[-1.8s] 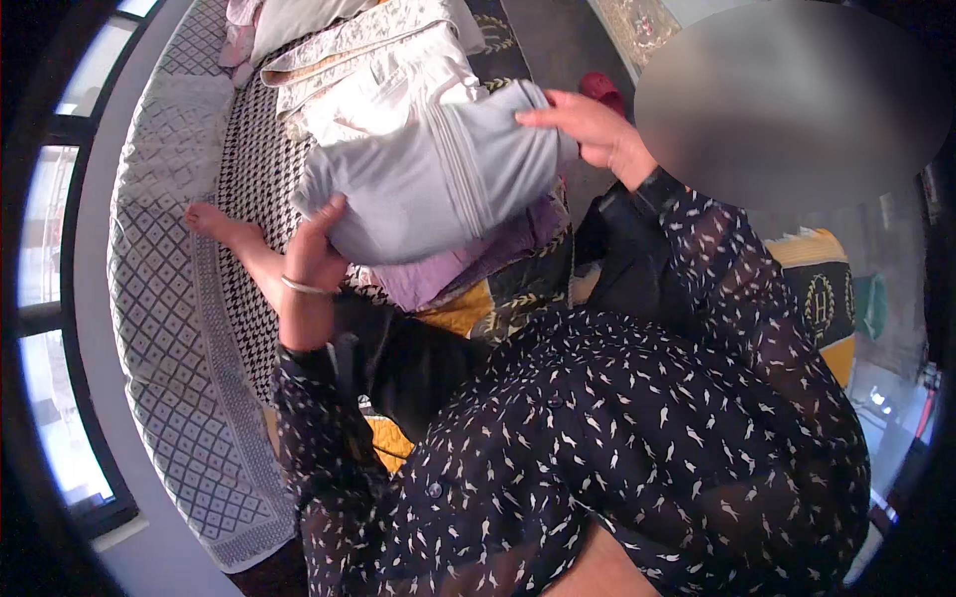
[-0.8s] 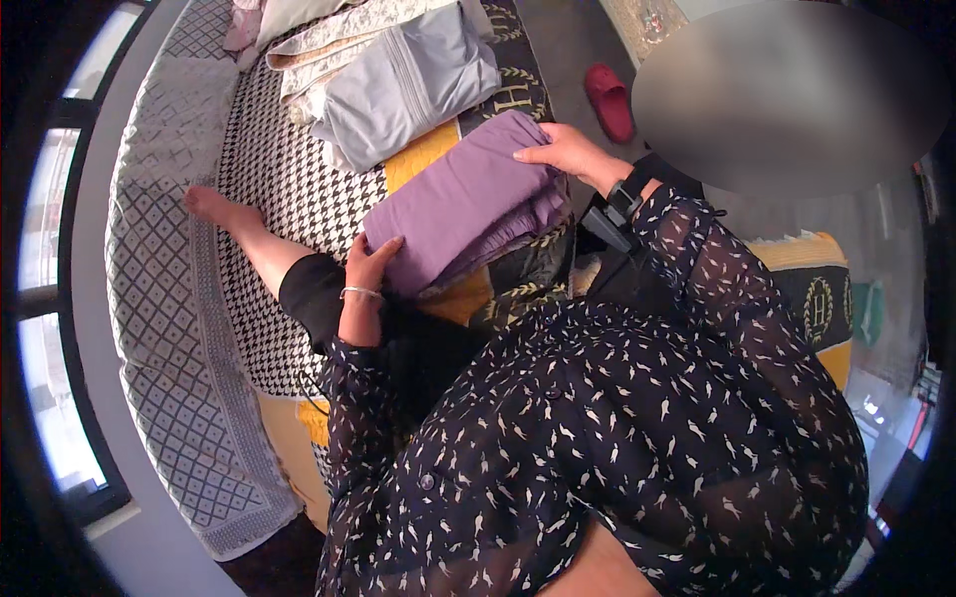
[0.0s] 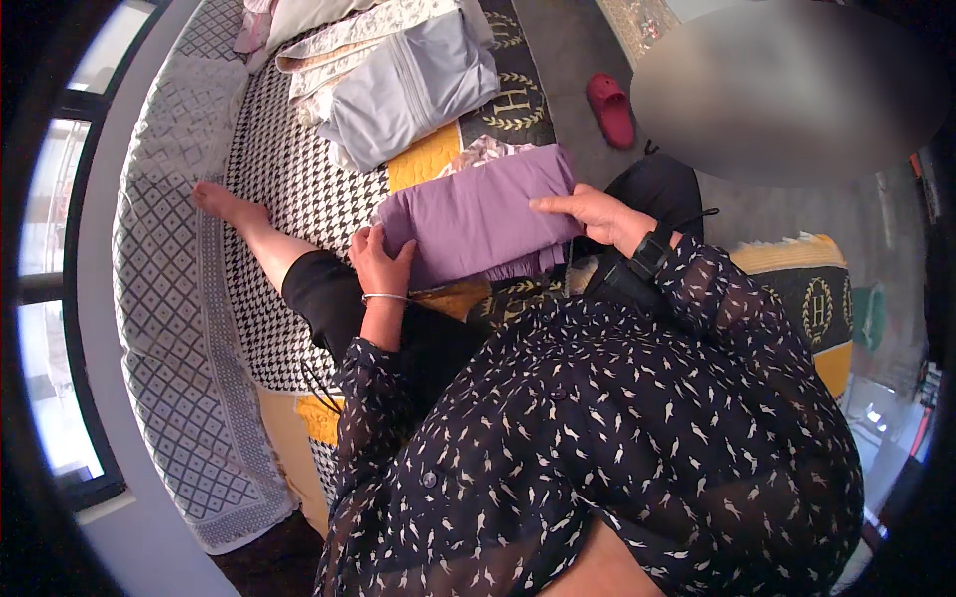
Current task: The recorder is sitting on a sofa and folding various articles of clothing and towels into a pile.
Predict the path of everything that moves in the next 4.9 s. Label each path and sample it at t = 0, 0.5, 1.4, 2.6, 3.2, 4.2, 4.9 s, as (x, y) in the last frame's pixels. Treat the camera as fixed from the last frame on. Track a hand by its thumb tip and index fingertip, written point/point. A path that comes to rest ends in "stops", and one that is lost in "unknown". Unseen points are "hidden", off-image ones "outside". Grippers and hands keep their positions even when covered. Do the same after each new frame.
folded purple garment: (478, 218) (472, 236) (393, 122) stops
pink floral blouse: (485, 151) (485, 151) (485, 151) (465, 222) (444, 247) (402, 277) (446, 275)
left hand: (409, 246)/(379, 225) (423, 265)/(396, 248) (337, 148)/(336, 162) (396, 253)/(376, 244) (405, 238)/(369, 231) (418, 271)/(419, 261) (466, 268)/(461, 236)
right hand: (537, 203)/(536, 192) (529, 233)/(532, 213) (539, 106)/(535, 101) (545, 194)/(542, 183) (537, 154)/(538, 131) (557, 170)/(550, 160) (572, 222)/(568, 220)

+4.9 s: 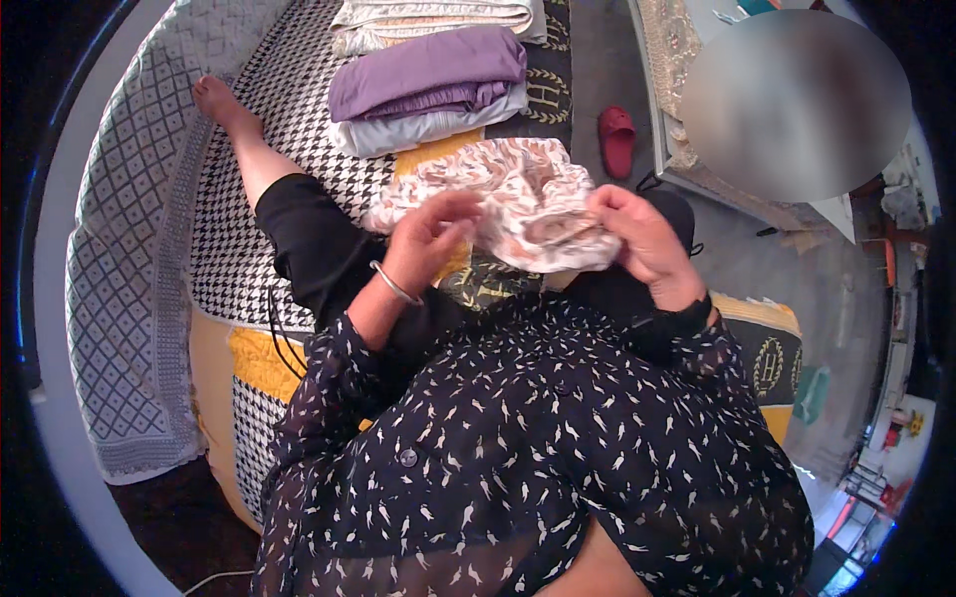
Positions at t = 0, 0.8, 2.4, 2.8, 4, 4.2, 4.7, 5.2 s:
folded gray zip jacket: (427, 127) (427, 127) (427, 127) (427, 127) (427, 127) (422, 127) (306, 79) (240, 267)
folded purple garment: (427, 72) (427, 72) (427, 72) (427, 72) (427, 72) (431, 73) (332, 45) (209, 279)
pink floral blouse: (500, 201) (573, 133) hidden (395, 289) (452, 246) stops
left hand: (470, 228)/(475, 195) (505, 38)/(516, 33) unknown
right hand: (598, 211)/(593, 209) (694, 129)/(666, 102) unknown

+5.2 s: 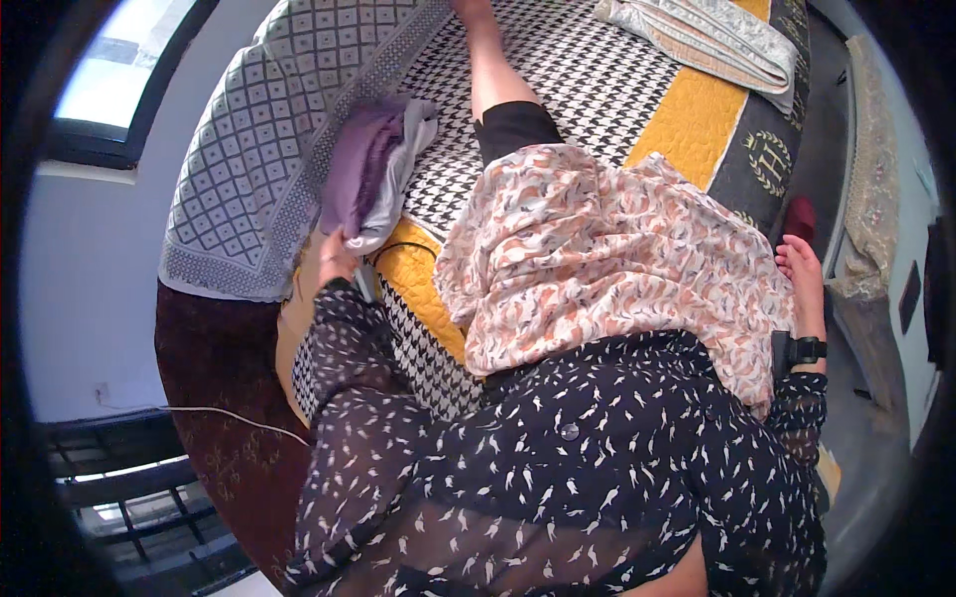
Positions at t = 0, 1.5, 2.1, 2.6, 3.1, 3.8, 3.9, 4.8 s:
pink floral blouse: (612, 261) (652, 188) (652, 191) (663, 192) (663, 192) (663, 192) (663, 192) (647, 188)
left hand: (339, 219)/(345, 221) outside (572, 72)/(576, 48) (550, 310)/(576, 276) (603, 334)/(636, 308) (604, 334)/(628, 316) (607, 332)/(632, 313) (456, 211)/(465, 202)
right hand: (789, 247)/(784, 238) (831, 106)/(827, 108) (840, 174)/(819, 142) outside (832, 322)/(832, 315) unknown

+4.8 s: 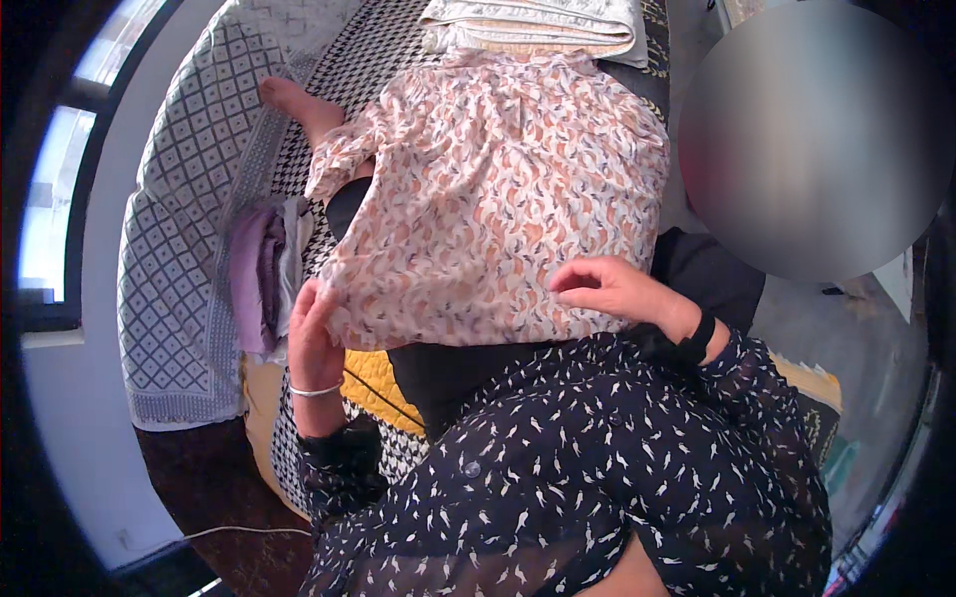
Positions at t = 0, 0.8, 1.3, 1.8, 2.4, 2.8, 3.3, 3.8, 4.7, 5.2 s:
pink floral blouse: (500, 201) (528, 187) (536, 191) (548, 200) (545, 206) (542, 211) (531, 209) (551, 211) (551, 217) (546, 225)
left hand: (333, 294)/(339, 284) (328, 184)/(314, 192) (400, 28)/(415, 18) (487, 308)/(481, 243) (502, 330)/(508, 315) (436, 372)/(461, 359) (432, 358)/(438, 352) (464, 367)/(466, 364) (450, 197)/(434, 201) (457, 154)/(441, 136)
right hand: (563, 303)/(550, 290) (460, 297)/(441, 285) (463, 302)/(444, 275) (495, 310)/(478, 301) (599, 137)/(604, 110) (630, 97)/(631, 92) (510, 275)/(490, 265) (525, 310)/(511, 299) (491, 372)/(461, 348) (519, 306)/(502, 290)

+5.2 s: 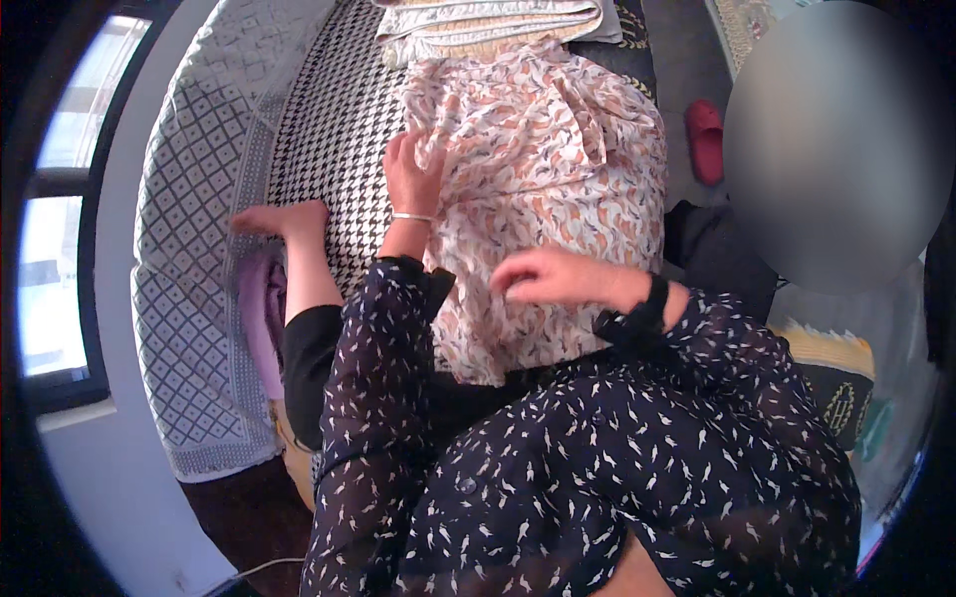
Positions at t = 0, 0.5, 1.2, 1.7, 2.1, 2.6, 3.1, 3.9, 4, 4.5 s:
pink floral blouse: (538, 206) (526, 223) (526, 220) (525, 207) (536, 201) stops
left hand: (435, 151)/(416, 136) (388, 89)/(378, 100) (409, 80)/(403, 70) (421, 77)/(404, 59) (437, 247)/(447, 213) (470, 468)/(477, 423) (527, 387)/(532, 345) (408, 284)/(388, 274) (421, 288)/(400, 282) (419, 292)/(402, 257)
right hand: (515, 300)/(497, 285) (571, 142)/(568, 102) (541, 61)/(549, 65) (547, 12)/(548, 20) (709, 116)/(689, 104) (633, 303)/(602, 282) (656, 147)/(648, 139) (606, 285)/(594, 274) (585, 351)/(570, 337) (676, 148)/(673, 137)

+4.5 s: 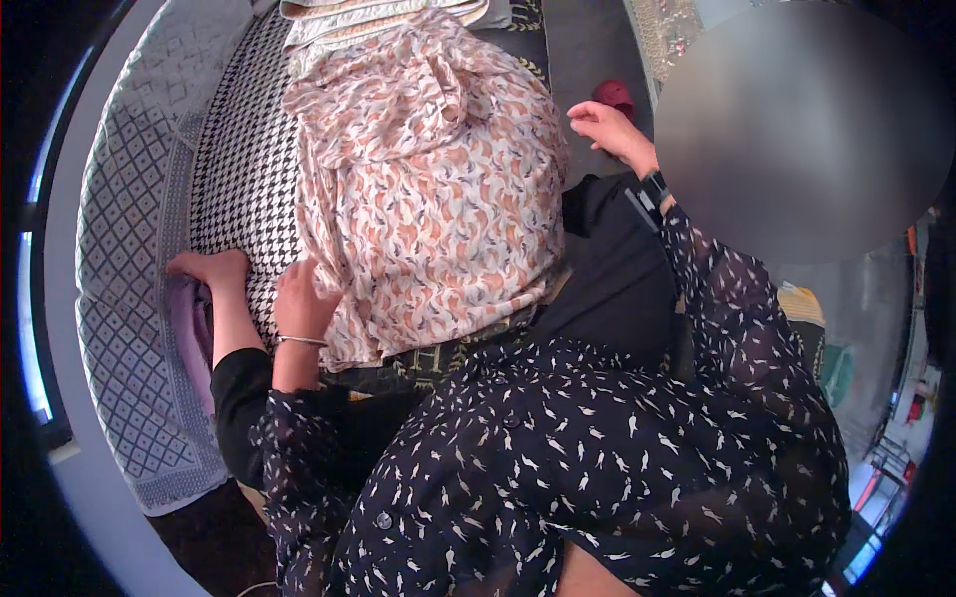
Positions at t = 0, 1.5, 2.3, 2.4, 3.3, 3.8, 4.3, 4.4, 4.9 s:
pink floral blouse: (433, 191) (421, 205) (408, 207) (407, 207) (404, 195) (398, 199) (393, 207) (391, 212) (399, 212)
left hand: (338, 297)/(319, 265) (315, 52)/(331, 51) (292, 81)/(291, 80) (315, 96)/(296, 78) (341, 213)/(326, 213) (369, 233)/(364, 231) (372, 321)/(364, 316) (381, 326)/(376, 321) (359, 325)/(331, 284)
right hand: (568, 126)/(566, 118) (548, 190)/(554, 162) (466, 339)/(446, 307) (475, 317)/(457, 292) (500, 302)/(488, 296) (499, 287)/(492, 286) (499, 303)/(488, 299) (499, 300)/(489, 298) (512, 313)/(489, 279)

